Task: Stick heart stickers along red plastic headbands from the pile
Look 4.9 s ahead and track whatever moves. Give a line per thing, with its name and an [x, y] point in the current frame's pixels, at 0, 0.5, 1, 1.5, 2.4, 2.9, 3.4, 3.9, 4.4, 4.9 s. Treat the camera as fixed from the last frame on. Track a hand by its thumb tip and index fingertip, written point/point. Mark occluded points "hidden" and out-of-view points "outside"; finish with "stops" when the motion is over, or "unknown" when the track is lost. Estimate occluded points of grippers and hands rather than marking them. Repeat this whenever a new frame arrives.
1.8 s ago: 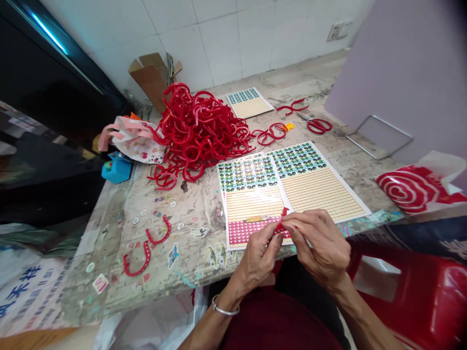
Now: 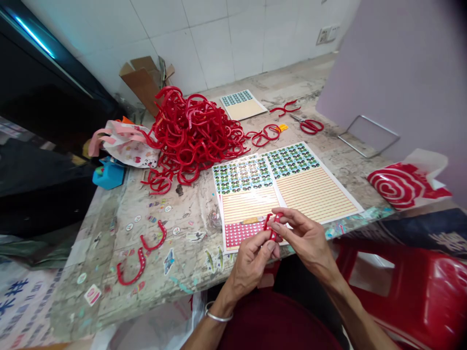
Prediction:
red plastic headband: [271, 226] [252, 237] [155, 254] [165, 255] stops
red plastic headband: hidden hidden [177, 183] [178, 183] [218, 201] [213, 205] [212, 212] [218, 211] [220, 211] [222, 210]
red heart sticker strip: hidden hidden hidden hidden hidden hidden hidden hidden [242, 225] [242, 214]
left hand: [274, 242]/[281, 255] [252, 256]/[260, 263] [160, 257]/[158, 245] [186, 240]/[194, 234] [209, 218]/[219, 217] [202, 218]/[207, 218] [215, 225]/[219, 225] [217, 224]/[224, 224] [222, 223]/[228, 224] [222, 224]/[227, 224]
right hand: [274, 226]/[273, 212] [260, 218]/[255, 226] [190, 189]/[188, 189] [189, 180]/[189, 183] [228, 193]/[225, 200] [224, 192]/[223, 197] [247, 223]/[248, 227] [235, 221]/[235, 223] [232, 224]/[233, 226] [242, 200]/[247, 200]

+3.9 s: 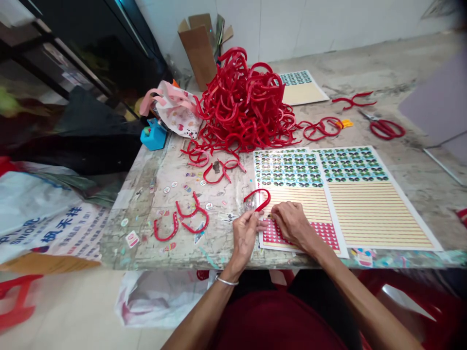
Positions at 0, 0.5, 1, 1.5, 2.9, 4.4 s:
red plastic headband: [260, 198] [261, 199] [263, 199] [266, 199] [302, 167] [312, 208]
red heart sticker strip: hidden [282, 221] [294, 211] [401, 188] hidden [323, 208]
left hand: [259, 213]/[263, 214] [263, 213]/[266, 215] [262, 213]/[265, 215] [265, 214]/[270, 219] [297, 196]/[309, 200] [324, 229]/[324, 236]
right hand: [275, 214]/[273, 216] [271, 216]/[271, 218] [300, 196]/[302, 197] [462, 137]/[448, 145] [325, 215]/[306, 211] [320, 215]/[316, 222]

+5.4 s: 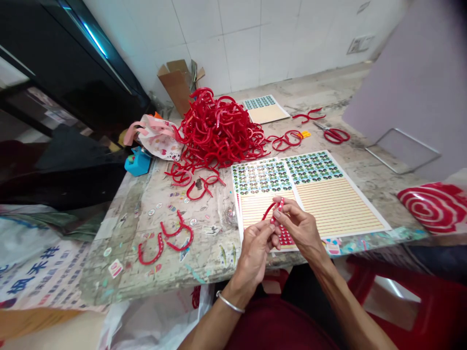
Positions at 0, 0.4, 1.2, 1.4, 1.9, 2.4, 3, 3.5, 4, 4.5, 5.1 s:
red plastic headband: [271, 209] [271, 209] [273, 210] [273, 212] [276, 217] [280, 217] [271, 219] [272, 215] [276, 219] stops
red heart sticker strip: [280, 208] [280, 208] [282, 208] [284, 203] [294, 193] [300, 197] [288, 210] [300, 205] [298, 208] [299, 210] [301, 213]
left hand: [278, 224]/[283, 231] [278, 224]/[283, 231] [277, 221]/[282, 231] [276, 222]/[281, 233] [281, 231]/[287, 238] [281, 230]/[286, 237] [276, 231]/[278, 246] [275, 228]/[277, 242] [281, 233]/[284, 244] [283, 233]/[288, 245] [284, 236]/[287, 250]
right hand: [277, 214]/[277, 219] [277, 213]/[278, 220] [277, 216]/[275, 218] [288, 208]/[286, 200] [290, 203]/[290, 202] [297, 209]/[295, 200] [285, 218]/[281, 215] [286, 221]/[285, 221] [284, 221]/[289, 218] [287, 221]/[291, 219] [287, 228]/[294, 223]

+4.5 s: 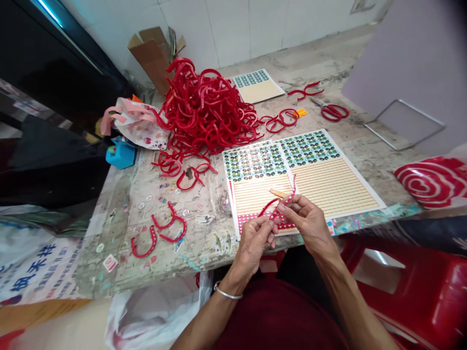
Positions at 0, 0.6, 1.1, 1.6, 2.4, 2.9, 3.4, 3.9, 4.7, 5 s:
red plastic headband: [269, 207] [270, 208] [279, 206] [278, 207] [278, 205] [284, 203] [286, 208] [283, 206] [286, 206] [290, 207]
red heart sticker strip: [293, 194] [295, 198] [300, 199] [299, 210] [304, 199] [312, 195] stops
left hand: [276, 220]/[281, 231] [278, 222]/[281, 236] [280, 221]/[284, 234] [283, 219]/[285, 234] [283, 218]/[286, 232] [285, 218]/[290, 230] [289, 220]/[295, 232] [286, 220]/[293, 233] [288, 219]/[293, 231] [294, 219]/[296, 234]
right hand: [280, 208]/[285, 204] [281, 214]/[288, 209] [289, 221]/[293, 211] [286, 214]/[299, 213] [286, 212]/[296, 209] [298, 211]/[300, 205] [302, 205]/[300, 204] stops

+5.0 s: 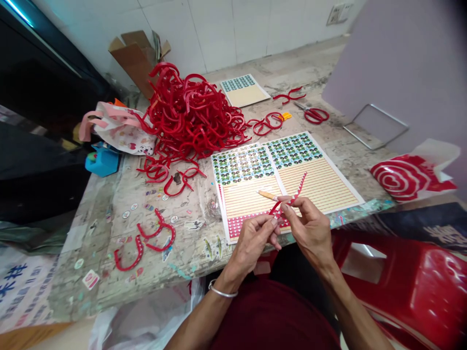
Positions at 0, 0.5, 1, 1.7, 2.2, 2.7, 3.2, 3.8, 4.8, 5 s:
red plastic headband: [276, 208] [274, 208] [273, 214] [275, 216] [270, 215] [273, 224] [270, 234] [269, 222] [171, 229] [156, 230]
red plastic headband: [193, 170] [193, 170] [193, 170] [193, 170] [193, 170] [193, 170] [193, 170] [193, 170] [181, 167] [178, 164]
red heart sticker strip: [296, 195] [299, 194] [283, 209] [299, 196] [276, 215] [285, 209] [278, 214] [273, 221] hidden hidden
left hand: [279, 219]/[282, 234] [282, 218]/[285, 226] [278, 225]/[277, 237] [275, 232]/[280, 243] [280, 227]/[284, 233] [273, 235]/[281, 230] [273, 242]/[282, 239] [269, 243]/[279, 240] unknown
right hand: [285, 208]/[286, 206] [285, 212]/[284, 203] [288, 207]/[287, 207] [284, 208]/[283, 209] [276, 222]/[274, 205] [270, 230]/[268, 206] [272, 230]/[271, 205] [272, 222]/[274, 200] [202, 177]/[202, 176] [203, 173]/[203, 177]

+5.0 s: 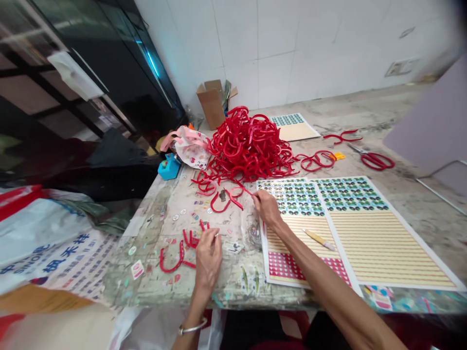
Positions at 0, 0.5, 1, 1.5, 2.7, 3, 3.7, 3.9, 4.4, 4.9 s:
red plastic headband: [238, 185] [287, 222] [297, 230] [296, 229] [270, 232] [269, 231] [270, 231] [271, 233] [307, 228] [310, 224]
red heart sticker strip: hidden hidden hidden hidden hidden [275, 253] [289, 253] [365, 233] [311, 244] [309, 246]
small yellow craft knife: [318, 239] [318, 239] [318, 239] [318, 239] [298, 235] [274, 248] [293, 242] [301, 241] [330, 237] [326, 259]
left hand: [221, 235]/[223, 229] [287, 240]/[292, 238] [283, 247]/[284, 250] [303, 247]/[308, 255] [267, 246]/[267, 247] [268, 247]/[268, 248] [269, 248]/[270, 247] [270, 250]/[271, 247] [290, 242]/[292, 243] [294, 236]/[294, 238]
right hand: [254, 197]/[252, 200] [293, 230]/[289, 232] [310, 239]/[305, 240] [304, 257]/[298, 248] [300, 239]/[296, 239] [279, 249]/[277, 251] [287, 243]/[290, 243] [384, 210]/[379, 215] [323, 241]/[324, 241] [311, 258]/[319, 255]

